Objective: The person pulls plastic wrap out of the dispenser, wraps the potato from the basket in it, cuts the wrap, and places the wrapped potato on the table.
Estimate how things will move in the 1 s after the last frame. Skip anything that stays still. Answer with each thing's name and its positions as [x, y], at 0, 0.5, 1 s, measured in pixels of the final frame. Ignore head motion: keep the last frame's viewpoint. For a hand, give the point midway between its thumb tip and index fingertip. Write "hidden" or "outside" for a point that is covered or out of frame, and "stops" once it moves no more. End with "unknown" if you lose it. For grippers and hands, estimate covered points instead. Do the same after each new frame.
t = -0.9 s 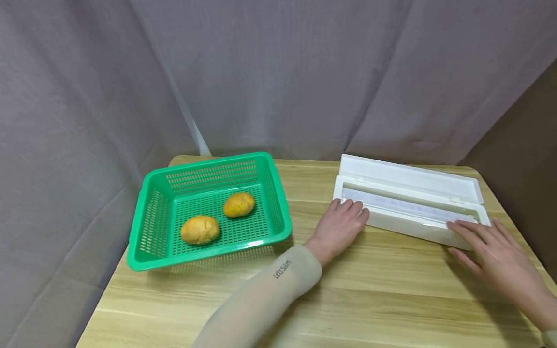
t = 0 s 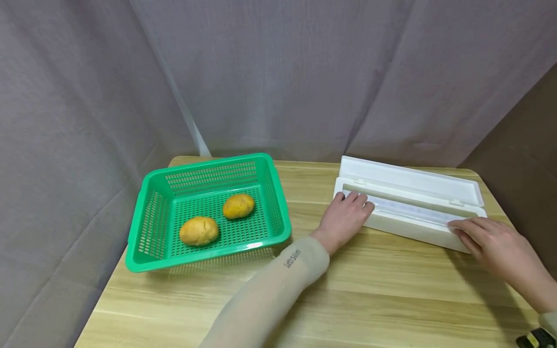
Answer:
clear plastic wrap sheet: [411, 218] [414, 213] [417, 203]
left hand: [373, 208] [374, 205] [380, 187]
right hand: [462, 229] [467, 214] [473, 201]

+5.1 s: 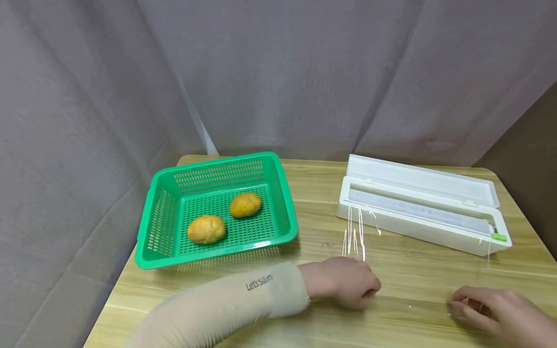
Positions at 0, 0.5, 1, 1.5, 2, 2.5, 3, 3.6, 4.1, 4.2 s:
clear plastic wrap sheet: [416, 268] [413, 265] [413, 265] [416, 269] [418, 274] [413, 273] [408, 271] [405, 269] stops
left hand: [371, 293] [369, 285] [364, 285] [360, 283] [361, 284] [360, 285] [365, 275] [367, 261] [332, 225] [323, 221]
right hand: [459, 301] [454, 299] [454, 312] [466, 306] [486, 284] [467, 281] [454, 282] [441, 283] stops

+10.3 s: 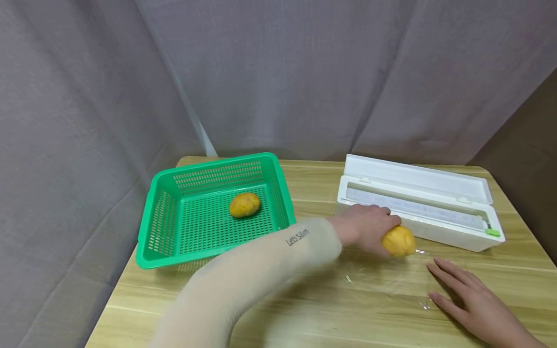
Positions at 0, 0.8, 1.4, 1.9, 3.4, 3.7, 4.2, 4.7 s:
yellow potato: [398, 241] [408, 253] [408, 254] [406, 252] stops
clear plastic wrap sheet: [398, 273] [398, 273] [398, 273] [398, 273] [404, 271] [404, 271] [404, 268] [406, 258]
left hand: [400, 241] [413, 252] [417, 255] [410, 250] [356, 277] [358, 273] [358, 268] [360, 244]
right hand: [435, 277] [434, 276] [435, 277] [434, 276] [456, 284] [444, 311] [447, 306] [454, 277]

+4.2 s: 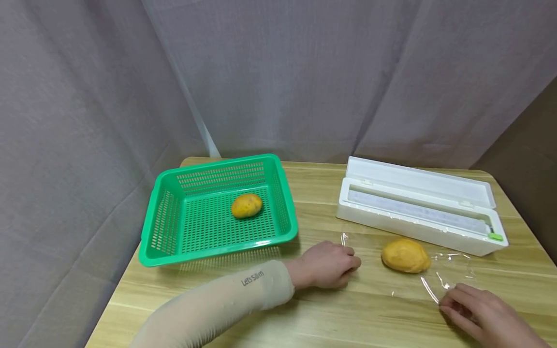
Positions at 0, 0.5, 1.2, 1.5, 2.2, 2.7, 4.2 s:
clear plastic wrap sheet: [406, 271] [408, 261] [409, 253] [409, 250] [413, 253] [414, 253] [418, 252]
left hand: [358, 270] [361, 246] [366, 230] [366, 229] [409, 271] [409, 260] [411, 253]
right hand: [449, 310] [455, 281] [458, 258] [456, 254] [457, 255] [455, 253] [466, 249]

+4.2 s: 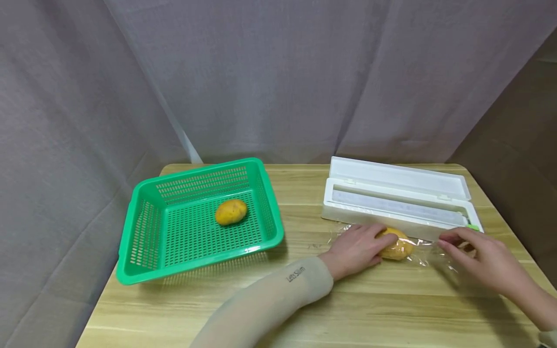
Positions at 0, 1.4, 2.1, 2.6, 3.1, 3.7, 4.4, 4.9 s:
yellow potato: [393, 245] [390, 245] [389, 242] [390, 241] [392, 239] [393, 237] [396, 233] [402, 229]
clear plastic wrap sheet: [402, 247] [395, 245] [394, 242] [395, 240] [396, 238] [397, 235] [400, 232] [407, 229]
left hand: [396, 248] [394, 246] [389, 241] [388, 243] [392, 239] [394, 235] [395, 235] [400, 228]
right hand: [447, 241] [405, 249] [407, 245] [408, 245] [410, 243] [415, 242] [412, 235] [416, 232]

